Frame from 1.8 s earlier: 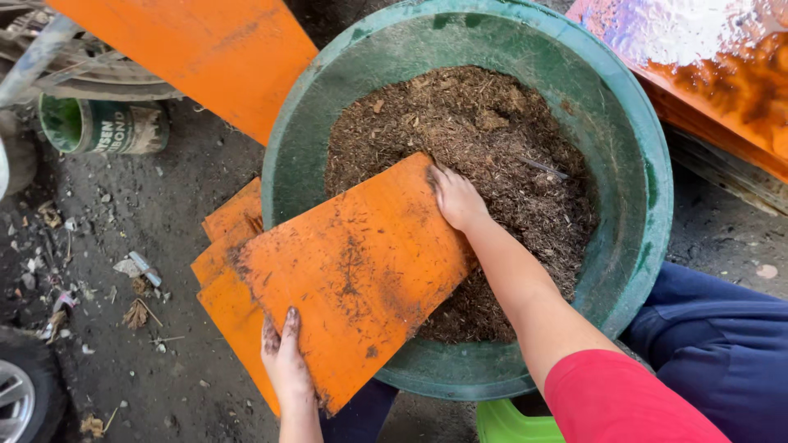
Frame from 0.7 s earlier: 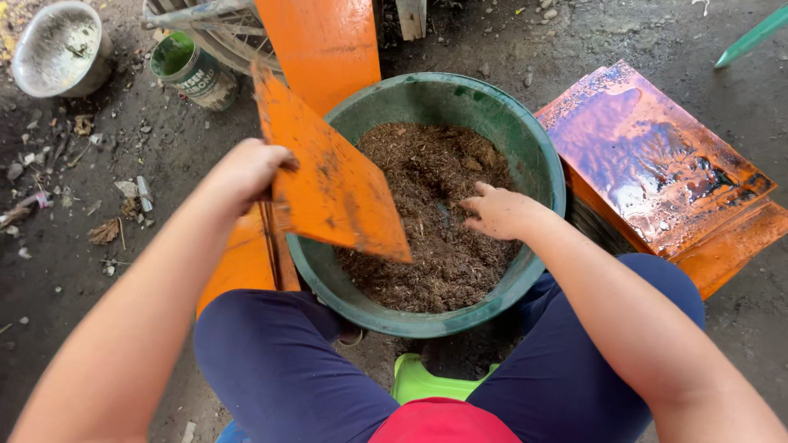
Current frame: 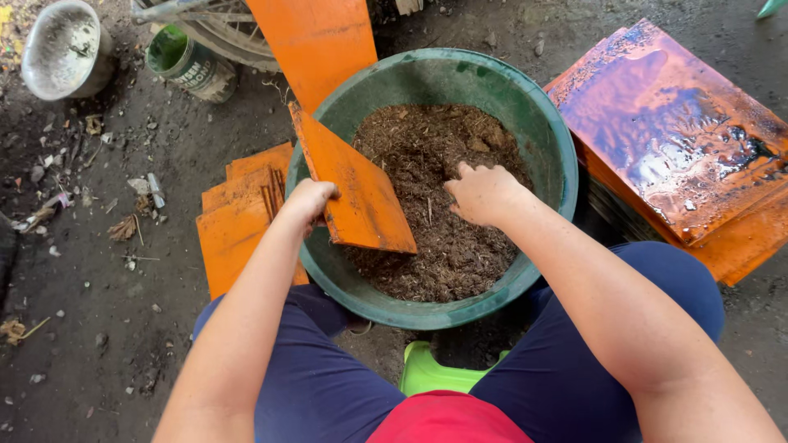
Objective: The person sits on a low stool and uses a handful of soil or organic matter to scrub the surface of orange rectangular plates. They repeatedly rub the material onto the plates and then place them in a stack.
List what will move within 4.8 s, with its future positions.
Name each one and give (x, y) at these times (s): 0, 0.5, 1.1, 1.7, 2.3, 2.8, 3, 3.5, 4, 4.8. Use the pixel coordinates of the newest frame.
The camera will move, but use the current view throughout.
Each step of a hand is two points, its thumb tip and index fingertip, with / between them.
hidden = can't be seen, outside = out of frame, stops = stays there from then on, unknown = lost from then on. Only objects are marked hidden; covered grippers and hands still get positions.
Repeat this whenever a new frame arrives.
orange rectangular plate: (352, 191) (298, 185) (352, 187) (341, 192) (169, 211) (245, 261) (238, 258) stops
orange rectangular plate: (671, 135) (671, 135) (671, 135) (671, 135) (671, 135) (671, 135) (671, 135) (671, 135) (671, 135) (679, 108)
left hand: (338, 189)/(338, 192) (231, 183)/(237, 188) (328, 182)/(316, 176) (285, 186)/(287, 191) (110, 262)/(111, 251) (247, 310)/(251, 310) (181, 271)/(187, 268) (371, 218)/(364, 159) (364, 221)/(364, 192) (368, 226)/(367, 199)
right hand: (452, 211)/(449, 187) (455, 198)/(455, 176) (463, 196)/(459, 171) (461, 188)/(459, 163) (474, 194)/(471, 171) (473, 210)/(472, 187) (467, 209)/(460, 184) (467, 202)/(451, 162) (710, 201)/(707, 195) (696, 208)/(681, 221)

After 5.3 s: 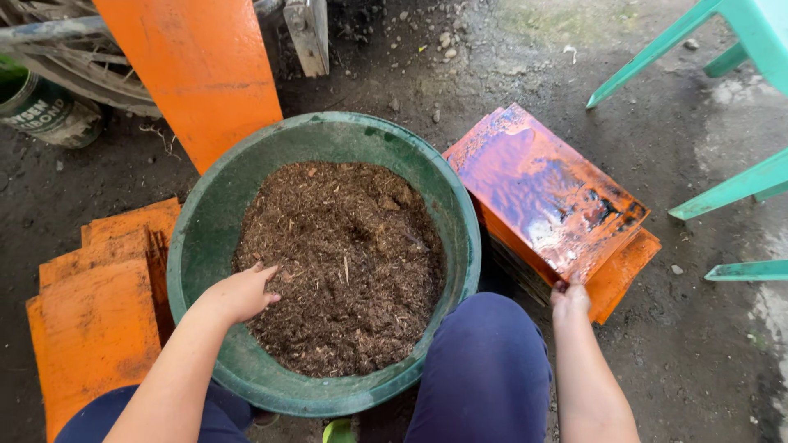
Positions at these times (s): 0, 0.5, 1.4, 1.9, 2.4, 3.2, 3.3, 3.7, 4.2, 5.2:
orange rectangular plate: (550, 194) (574, 177) (539, 144) (301, 249) (244, 254) (245, 268) (248, 283) (243, 302) (242, 307) (268, 265)
handful of brown soil: hidden hidden hidden hidden hidden (354, 290) (330, 279) (247, 305) (338, 318) (281, 286)
left hand: (277, 297)/(276, 264) (289, 294)/(287, 260) (302, 253)/(292, 268) (197, 271)/(195, 268) (201, 267)/(182, 263) (221, 305)/(216, 276) (224, 311)/(220, 282) (186, 314)/(155, 282) (195, 315)/(170, 278) (227, 283)/(228, 250)
right hand: (580, 260)/(577, 265) (637, 241)/(624, 220) (711, 147)/(679, 122) (434, 259)/(426, 255) (359, 372)/(360, 321) (340, 308)/(355, 275) (315, 303)/(324, 272) (222, 337)/(257, 292) (319, 321)/(343, 316) (265, 295)/(273, 278)

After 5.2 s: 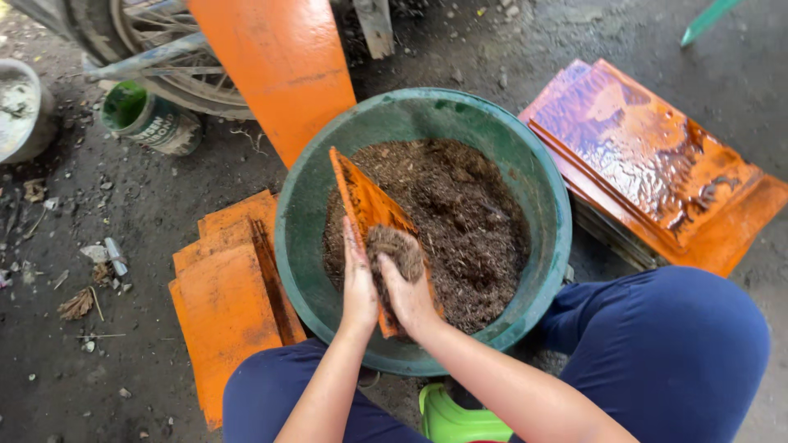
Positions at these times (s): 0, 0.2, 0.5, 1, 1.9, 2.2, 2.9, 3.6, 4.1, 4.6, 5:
orange rectangular plate: (376, 234) (379, 254) (388, 241) (359, 262) (357, 260) (360, 269) (364, 265) (361, 270) (345, 273) (358, 269) (363, 267)
handful of brown soil: (394, 250) (369, 174) (363, 133) (399, 244) (392, 237) (355, 226) (447, 290) (329, 232) (375, 211) (434, 269) (444, 289)
left hand: (353, 247)/(345, 220) (369, 238)/(350, 214) (384, 240)/(357, 213) (331, 255)/(314, 236) (332, 277)/(304, 255) (312, 273)/(299, 254) (319, 261)/(301, 245) (322, 263)/(301, 245) (309, 291)/(281, 271) (319, 278)/(295, 260) (286, 273)/(298, 253)
right hand: (383, 258)/(385, 243) (352, 177)/(360, 162) (353, 140)/(351, 138) (381, 241)/(387, 243) (383, 234)/(382, 230) (352, 234)/(364, 210) (441, 310)/(444, 275) (328, 256)/(331, 218) (367, 213)/(384, 199) (426, 283)/(437, 266) (439, 292)/(443, 281)

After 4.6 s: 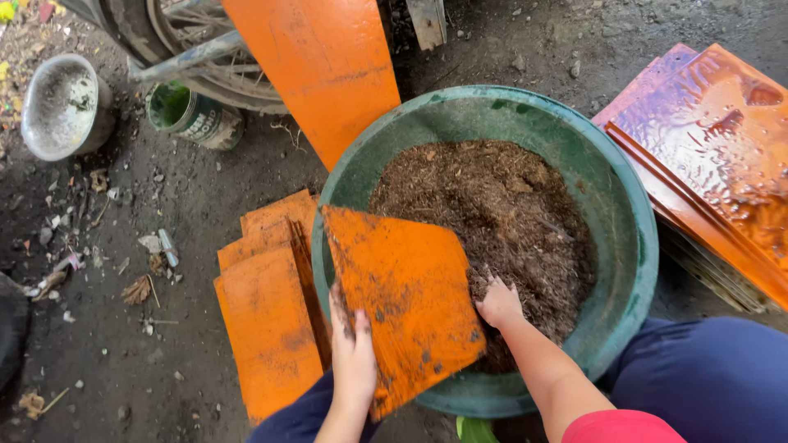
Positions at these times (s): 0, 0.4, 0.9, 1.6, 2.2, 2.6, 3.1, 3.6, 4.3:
orange rectangular plate: (400, 302) (406, 299) (406, 295) (401, 291) (398, 298) (400, 302) (391, 304) (384, 309) (415, 286)
handful of brown soil: (483, 285) (493, 310) (404, 244) (456, 317) (448, 312) (443, 308) (436, 304) (450, 272) hidden
left hand: (358, 312)/(334, 287) (324, 306)/(337, 278) (357, 283)/(361, 269) (349, 291)/(349, 276) (341, 300)/(343, 285) (342, 302)/(344, 288) (334, 307)/(336, 293) (324, 320)/(324, 306) (362, 291)/(370, 274)
right hand: (473, 301)/(485, 280) (488, 315)/(492, 300) (407, 224)/(413, 220) (437, 315)/(447, 300) (453, 317)/(451, 295) (505, 329)/(516, 288) (438, 326)/(439, 298) (447, 273)/(453, 263) (411, 343)/(401, 316)

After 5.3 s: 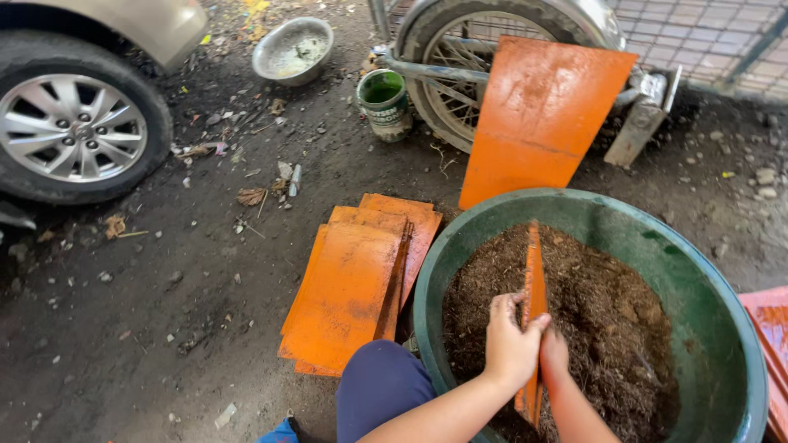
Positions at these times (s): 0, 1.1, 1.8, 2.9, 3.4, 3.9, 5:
orange rectangular plate: (533, 314) (551, 330) (545, 330) (531, 332) (532, 335) (526, 340) (458, 380)
left hand: (545, 315)/(524, 300) (558, 306)/(538, 284) (527, 303)/(514, 286) (510, 327)/(517, 311) (517, 326)/(509, 306) (509, 331)/(497, 308) (398, 433)/(387, 402)
right hand: (544, 316)/(537, 309) (559, 405)/(569, 397) (543, 441)/(552, 396) (544, 242)/(548, 239) (535, 441)/(553, 396) (543, 433)/(560, 399) (574, 354)/(575, 353)

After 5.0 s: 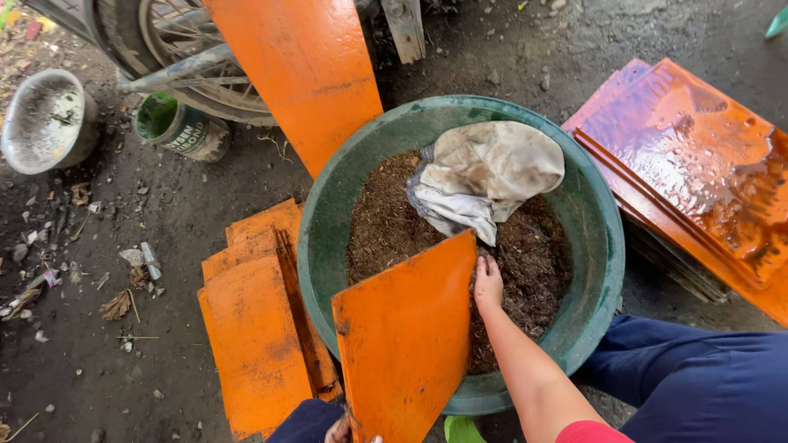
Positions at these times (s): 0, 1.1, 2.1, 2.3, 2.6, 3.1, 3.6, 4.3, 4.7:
orange rectangular plate: (404, 338) (393, 313) (411, 303) (390, 321) (335, 364) (295, 387) (330, 348) (347, 329) (345, 322)
dirty white cloth: (484, 175) (484, 175) (484, 175) (484, 175) (484, 175) (484, 175) (484, 175) (462, 181) (399, 96)
left hand: (377, 424)/(354, 403) (376, 362)/(343, 322) (384, 349)/(397, 335) (350, 363)/(370, 344) (261, 420)/(306, 380) outside/(257, 407) (276, 392)/(310, 359) (317, 361)/(333, 343) (347, 347)/(354, 334)
right hand: (478, 251)/(481, 247) (470, 337)/(477, 333) (491, 340)/(479, 314) (489, 333)/(482, 310) (446, 329)/(435, 307) (437, 364)/(436, 356) (476, 299)/(475, 284) (485, 126)/(486, 130) outside

